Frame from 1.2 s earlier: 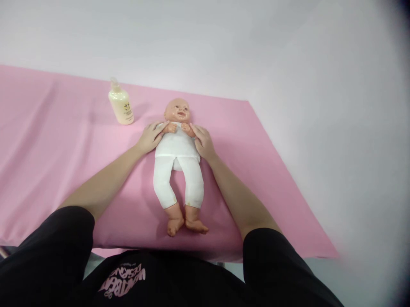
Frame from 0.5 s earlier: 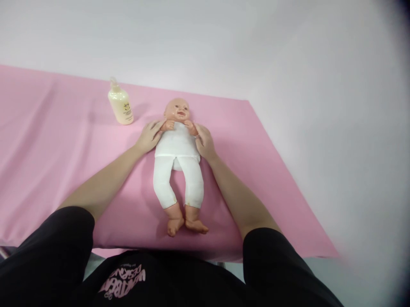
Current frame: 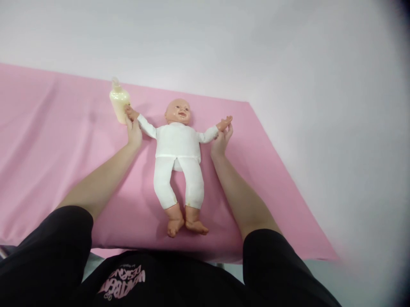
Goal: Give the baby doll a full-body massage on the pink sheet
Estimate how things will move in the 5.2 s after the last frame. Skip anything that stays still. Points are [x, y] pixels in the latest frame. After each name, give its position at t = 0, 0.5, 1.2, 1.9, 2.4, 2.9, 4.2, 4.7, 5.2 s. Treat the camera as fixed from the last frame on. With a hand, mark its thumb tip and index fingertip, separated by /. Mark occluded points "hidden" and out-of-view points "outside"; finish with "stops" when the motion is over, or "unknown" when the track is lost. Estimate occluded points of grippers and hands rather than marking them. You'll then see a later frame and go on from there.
right hand: [219, 129]/[229, 118] [218, 127]/[225, 114] [196, 135]/[188, 125] [205, 131]/[209, 117] [220, 130]/[227, 121] [219, 127]/[225, 117] [199, 134]/[197, 122] [197, 135]/[193, 123] [196, 135]/[190, 123]

